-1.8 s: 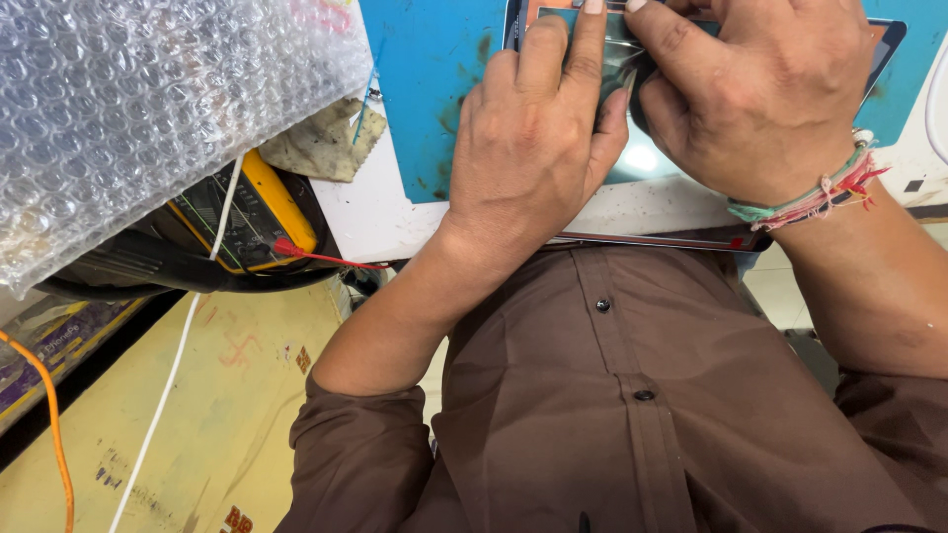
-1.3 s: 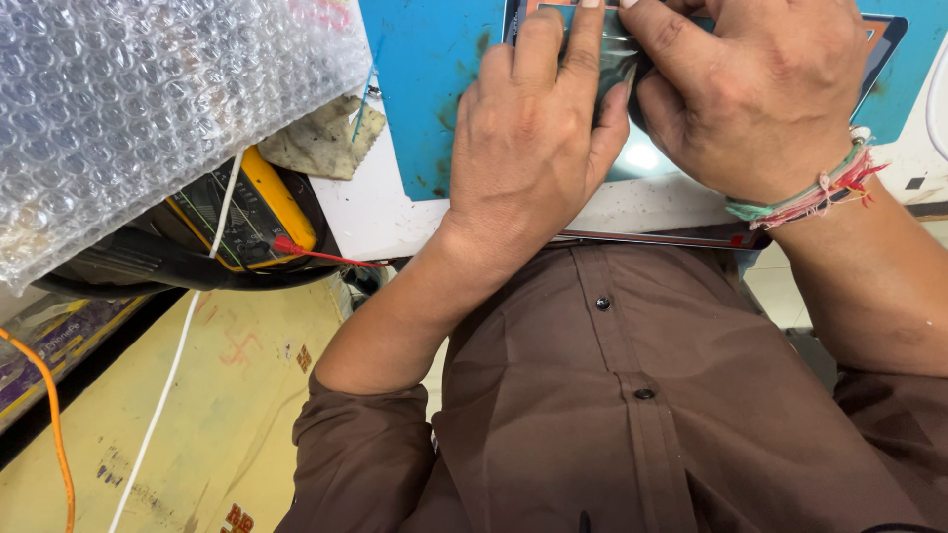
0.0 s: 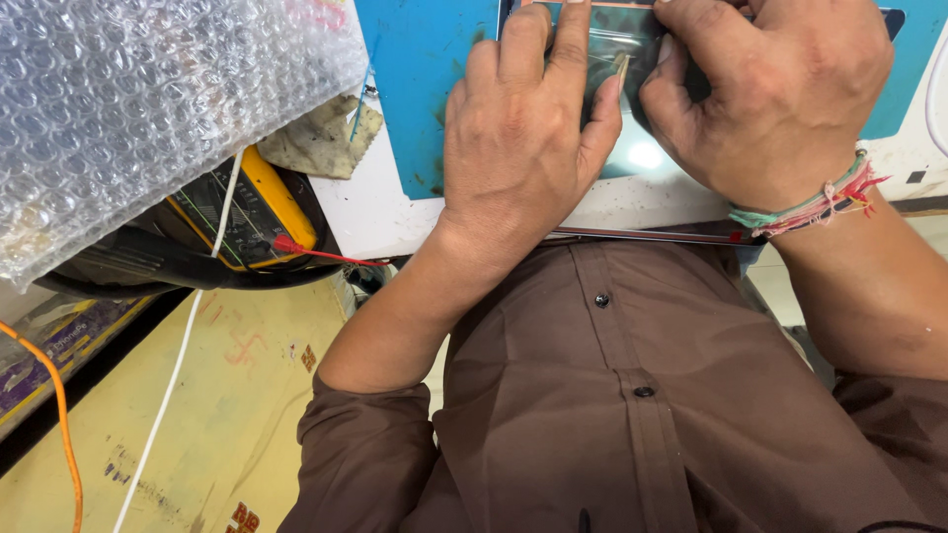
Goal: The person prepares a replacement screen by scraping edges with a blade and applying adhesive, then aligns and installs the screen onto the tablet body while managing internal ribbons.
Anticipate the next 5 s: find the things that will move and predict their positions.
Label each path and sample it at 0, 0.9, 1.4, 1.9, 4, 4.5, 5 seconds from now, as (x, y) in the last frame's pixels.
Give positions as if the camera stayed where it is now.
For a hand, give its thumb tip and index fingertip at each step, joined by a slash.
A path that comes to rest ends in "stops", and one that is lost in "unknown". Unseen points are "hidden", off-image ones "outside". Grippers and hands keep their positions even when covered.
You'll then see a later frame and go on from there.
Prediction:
left hand: (613, 87)/outside (615, 86)/outside (614, 88)/outside (612, 88)/outside (609, 90)/(578, 4) (606, 89)/(581, 0) (605, 84)/outside
right hand: (716, 68)/(688, 28) (740, 60)/(719, 19) (742, 58)/(723, 20) (753, 57)/(735, 18) unknown

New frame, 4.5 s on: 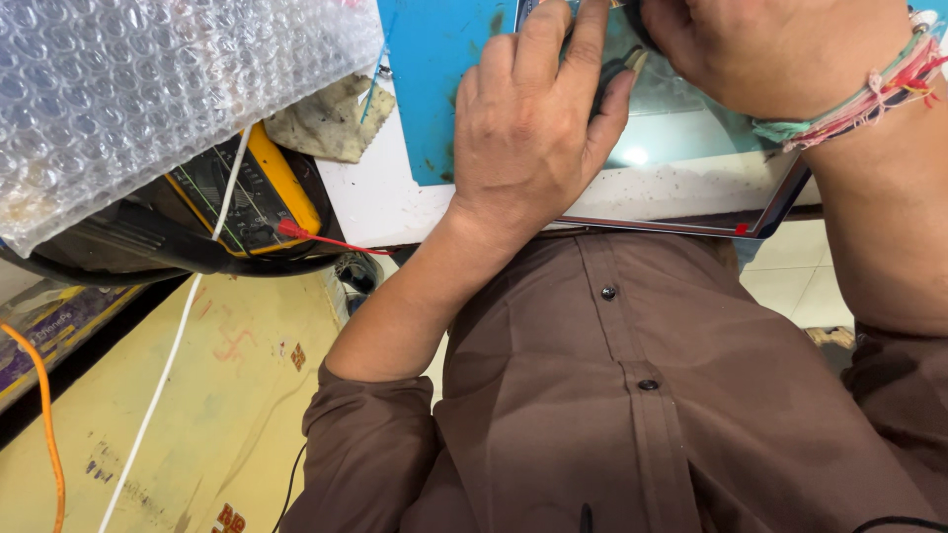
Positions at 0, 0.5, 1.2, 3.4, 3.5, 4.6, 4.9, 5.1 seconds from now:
left hand: (621, 78)/outside (620, 73)/outside (640, 90)/outside (646, 100)/outside stops

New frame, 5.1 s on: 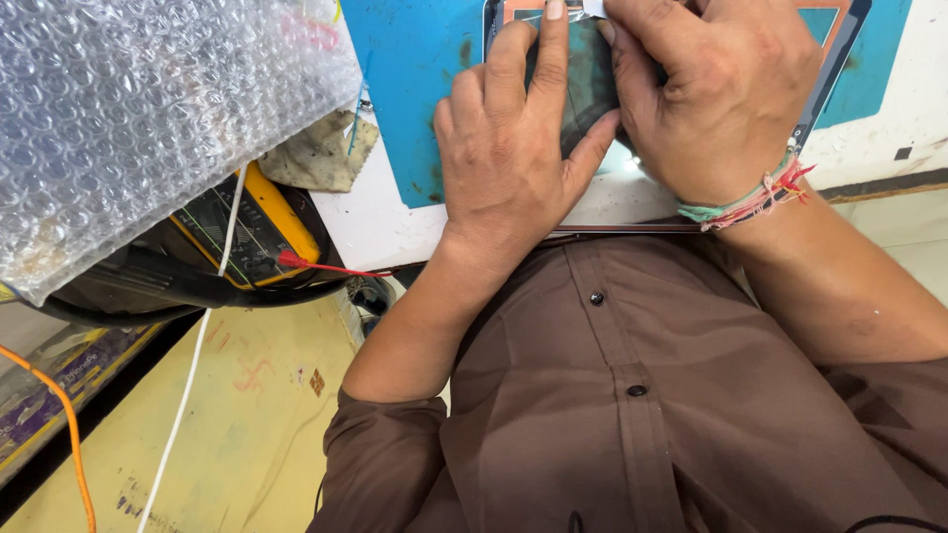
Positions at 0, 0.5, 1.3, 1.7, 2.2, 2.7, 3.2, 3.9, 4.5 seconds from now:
pink-handled utility knife: hidden hidden hidden hidden hidden hidden hidden (773, 46) (669, 68)
right hand: (640, 53)/(618, 17) (646, 45)/(622, 18) (651, 49)/(622, 16) (648, 50)/(621, 17) (656, 59)/(621, 27) (822, 22)/(810, 23) unknown

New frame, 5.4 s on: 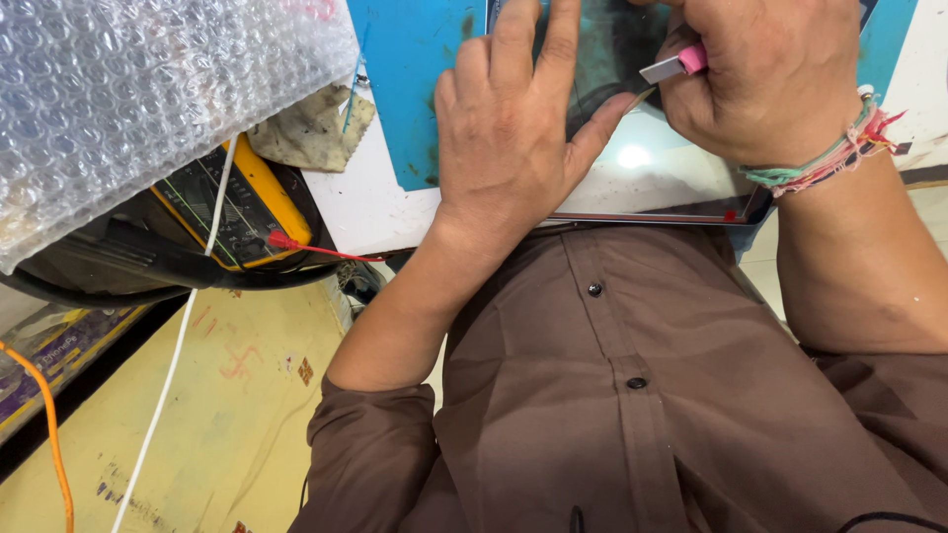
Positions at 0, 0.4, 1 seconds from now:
pink-handled utility knife: (683, 62) (677, 75) (677, 89)
left hand: (622, 99)/outside (612, 103)/outside (601, 110)/outside

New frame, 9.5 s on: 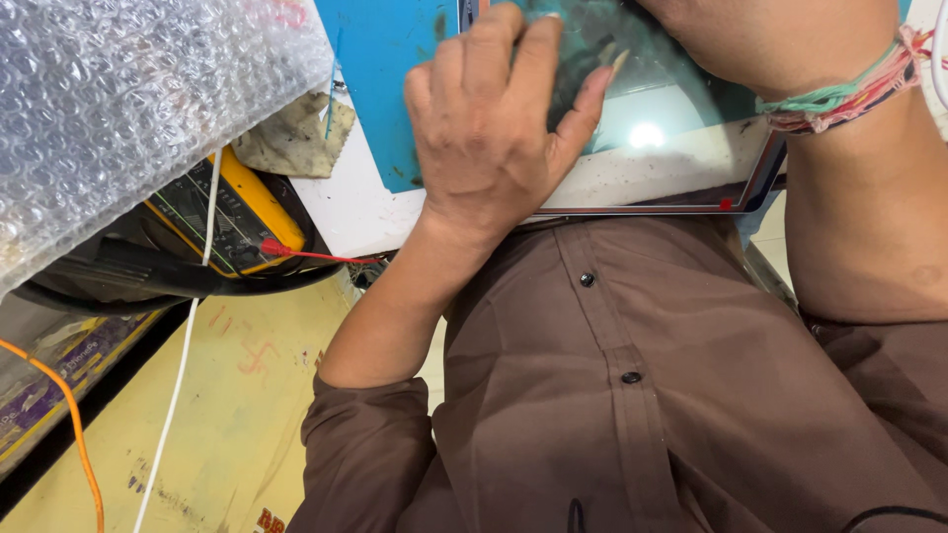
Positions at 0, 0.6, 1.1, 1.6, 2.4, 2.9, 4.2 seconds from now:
pink-handled utility knife: hidden (689, 39) (625, 80) (632, 73) (651, 78) (622, 84) hidden
left hand: (600, 72)/(543, 9) (591, 78)/outside (590, 94)/outside (595, 86)/outside (603, 92)/outside (589, 101)/outside (476, 260)/(421, 227)

